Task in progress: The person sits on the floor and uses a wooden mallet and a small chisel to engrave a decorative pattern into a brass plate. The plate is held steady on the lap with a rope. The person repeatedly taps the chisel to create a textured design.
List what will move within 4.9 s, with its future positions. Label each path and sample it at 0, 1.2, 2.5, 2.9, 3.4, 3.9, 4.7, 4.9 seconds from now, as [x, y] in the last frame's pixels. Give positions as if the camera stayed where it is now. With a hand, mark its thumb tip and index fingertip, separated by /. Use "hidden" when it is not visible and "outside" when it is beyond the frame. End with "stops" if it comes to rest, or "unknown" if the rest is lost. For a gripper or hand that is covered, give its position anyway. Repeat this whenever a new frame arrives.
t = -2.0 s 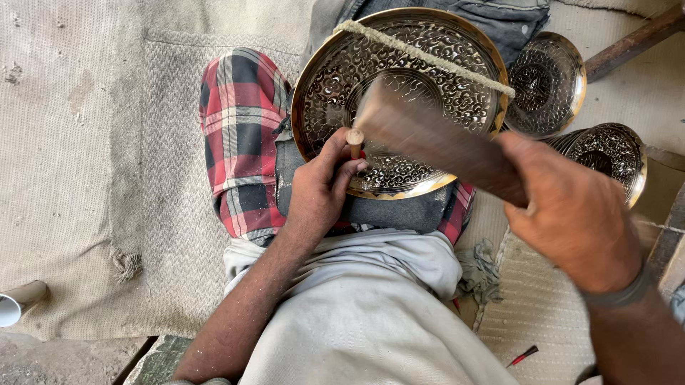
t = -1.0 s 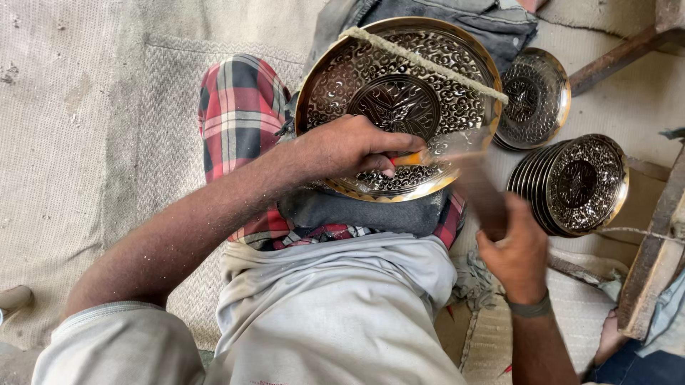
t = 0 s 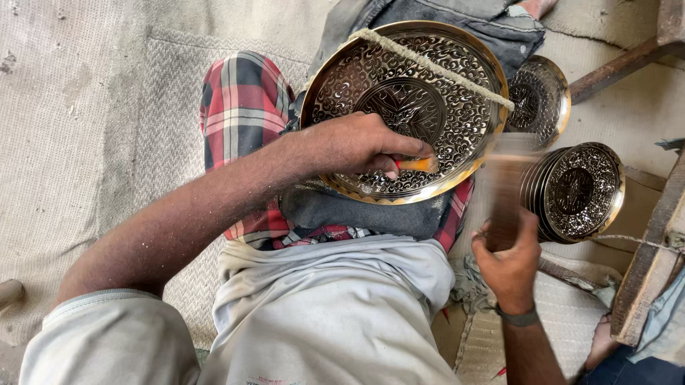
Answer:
wooden mallet: [507, 198] [478, 203] [465, 203] [547, 204] [490, 194] [520, 192] [558, 200] [522, 189]
small orange-handled chisel: [413, 164] [413, 168] [414, 169] [406, 162] [406, 160] [403, 154] [399, 162] [400, 162]
left hand: [400, 178]/[434, 155] [400, 179]/[434, 156] [394, 180]/[429, 161] [388, 172]/[421, 148] [392, 173]/[418, 146] [389, 168]/[421, 142] [384, 173]/[412, 149] [388, 173]/[418, 151]
right hand: [472, 234]/[504, 205] [472, 237]/[500, 212] [461, 242]/[486, 215] [471, 225]/[507, 201] [468, 232]/[487, 210] [469, 231]/[488, 216] [473, 227]/[501, 205] [469, 221]/[494, 198]

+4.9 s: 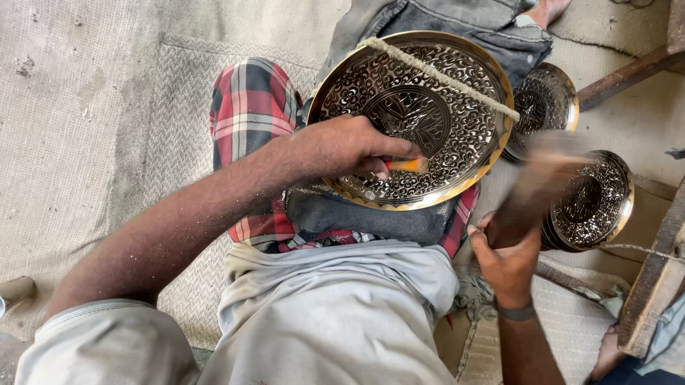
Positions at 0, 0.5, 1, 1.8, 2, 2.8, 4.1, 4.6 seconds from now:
wooden mallet: [530, 195] [520, 192] [509, 192] [527, 200] [534, 201] [494, 200] [469, 210] [551, 131]
small orange-handled chisel: [405, 166] [402, 165] [403, 166] [403, 170] [405, 169] [407, 170] [405, 173] [396, 126]
large engraved brass plate: [410, 120] [410, 120] [410, 120] [410, 120] [410, 120] [410, 120] [410, 120] [420, 129]
left hand: [392, 177]/[423, 155] [392, 183]/[417, 151] [392, 181]/[416, 152] [388, 181]/[417, 158] [391, 179]/[420, 156] [392, 184]/[419, 154] [388, 182]/[416, 163] [392, 143]/[397, 112]
right hand: [475, 227]/[501, 203] [477, 231]/[505, 205] [475, 232]/[498, 201] [470, 241]/[492, 212] [472, 239]/[499, 210] [472, 233]/[493, 205] [465, 248]/[491, 217] [471, 179]/[525, 144]

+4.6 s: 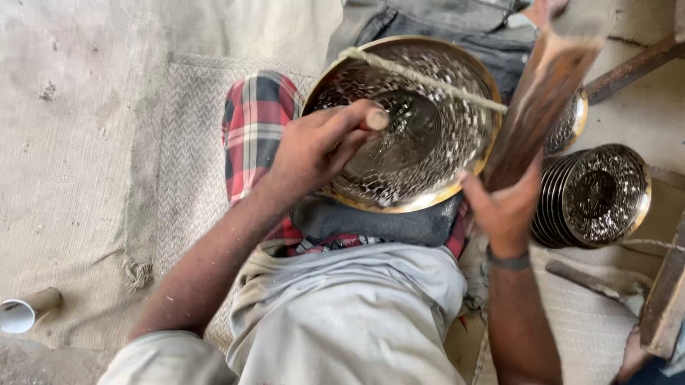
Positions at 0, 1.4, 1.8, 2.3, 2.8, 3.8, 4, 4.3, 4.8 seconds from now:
wooden mallet: [532, 115] [553, 175] [512, 174] [559, 168] [473, 189] [536, 183] [577, 207] [483, 198] [567, 217]
small orange-handled chisel: [371, 122] [407, 154] [405, 154] [405, 154] [401, 159] [407, 161] [405, 161] [403, 163] [412, 171]
left hand: [370, 139]/[371, 108] [398, 176]/[412, 138] [398, 174]/[413, 137] [394, 175]/[409, 143] [396, 173]/[416, 141] [392, 176]/[415, 148] [393, 176]/[417, 147] [391, 177]/[416, 152] [396, 188]/[425, 160]
right hand: [458, 170]/[507, 131] [506, 228]/[535, 188] [510, 222]/[535, 192] [502, 217]/[529, 194] [489, 226]/[507, 197] [488, 224]/[516, 206] [497, 219]/[522, 203] [485, 229]/[512, 198] [481, 231]/[511, 214]

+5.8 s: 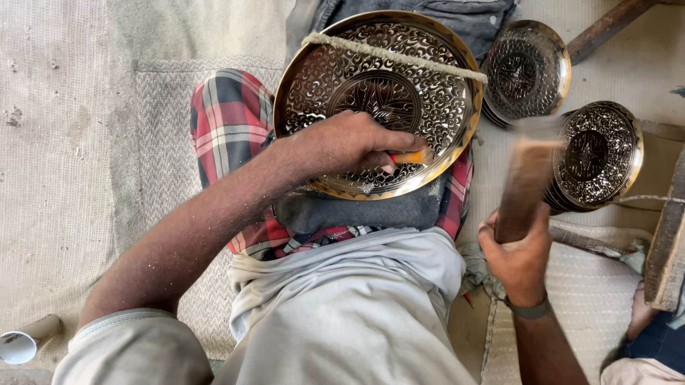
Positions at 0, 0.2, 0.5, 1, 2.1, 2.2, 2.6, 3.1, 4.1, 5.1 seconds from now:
wooden mallet: [524, 184] [512, 187] [484, 191] [542, 173] [515, 194] [469, 186] [525, 162] [557, 167] [481, 175] [503, 105]
small orange-handled chisel: [409, 157] [409, 157] [408, 158] [406, 156] [407, 158] [407, 155] [413, 142] [412, 144] [409, 147] [365, 144]
left hand: [393, 168]/[428, 142] [393, 169]/[424, 146] [398, 173]/[425, 140] [392, 173]/[418, 141] [392, 170]/[424, 143] [388, 164]/[420, 143] [400, 160]/[422, 127] [399, 159]/[423, 127] [397, 161]/[427, 131] [366, 164]/[363, 131]
right hand: [485, 225]/[509, 197] [481, 226]/[508, 197] [478, 230]/[502, 198] [481, 214]/[503, 188] [485, 225]/[510, 191] [482, 226]/[505, 192] [492, 207]/[525, 176] [510, 200]/[537, 164] [488, 214]/[512, 184] [497, 172]/[494, 120]

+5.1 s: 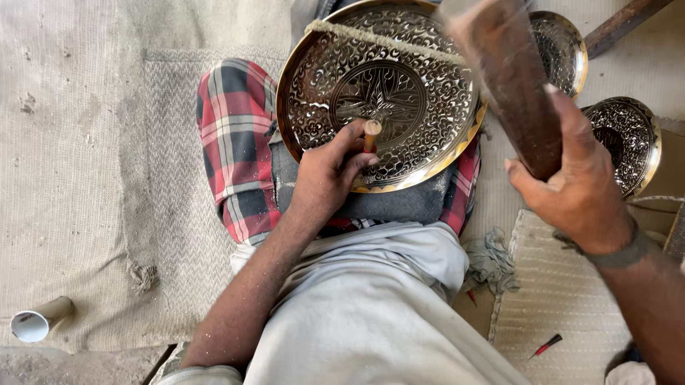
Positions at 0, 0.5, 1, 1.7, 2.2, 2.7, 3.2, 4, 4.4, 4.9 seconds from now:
wooden mallet: [516, 96] [510, 103] [499, 120] [477, 132] [509, 129] [478, 145] [469, 149] [458, 97] [476, 114] [444, 105]
small orange-handled chisel: [370, 137] [373, 135] [373, 135] [373, 138] [376, 139] [378, 138] [376, 139] [344, 141] [348, 145] [343, 140]
left hand: [371, 157]/[368, 123] [375, 156]/[371, 121] [377, 157]/[373, 120] [376, 160]/[373, 125] [377, 161]/[376, 123] [376, 161]/[377, 123] [375, 160]/[378, 125] [358, 157]/[337, 128] stops
right hand: [508, 168]/[505, 112] [516, 172]/[539, 97] [521, 175]/[532, 115] [513, 176]/[535, 114] [509, 197]/[514, 130] [505, 202]/[508, 137] [505, 201]/[503, 138] [487, 142]/[490, 77] [505, 133]/[471, 78] [511, 137]/[469, 93]

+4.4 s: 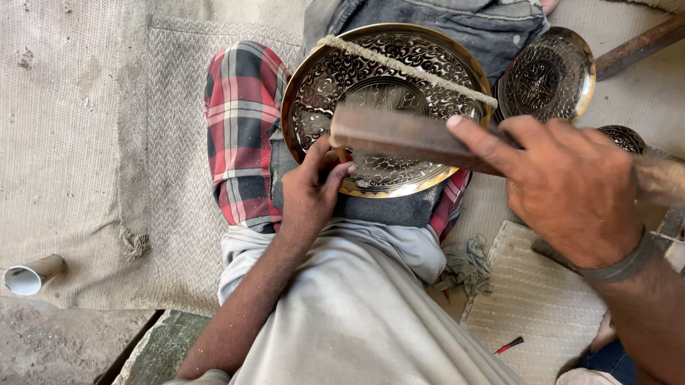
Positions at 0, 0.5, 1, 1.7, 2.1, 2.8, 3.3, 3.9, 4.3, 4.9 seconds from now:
wooden mallet: [471, 148] [442, 131] [470, 106] [489, 106] [451, 132] [449, 161] [440, 140] [459, 152] [449, 152] [449, 153]
right hand: [498, 167]/[471, 114] [503, 171]/[468, 128] [471, 168]/[464, 112] [493, 172]/[464, 127] [490, 181]/[473, 132] [490, 194]/[473, 139] [480, 172]/[470, 127] [483, 174]/[465, 123] [473, 178]/[456, 129] [493, 187]/[465, 136]

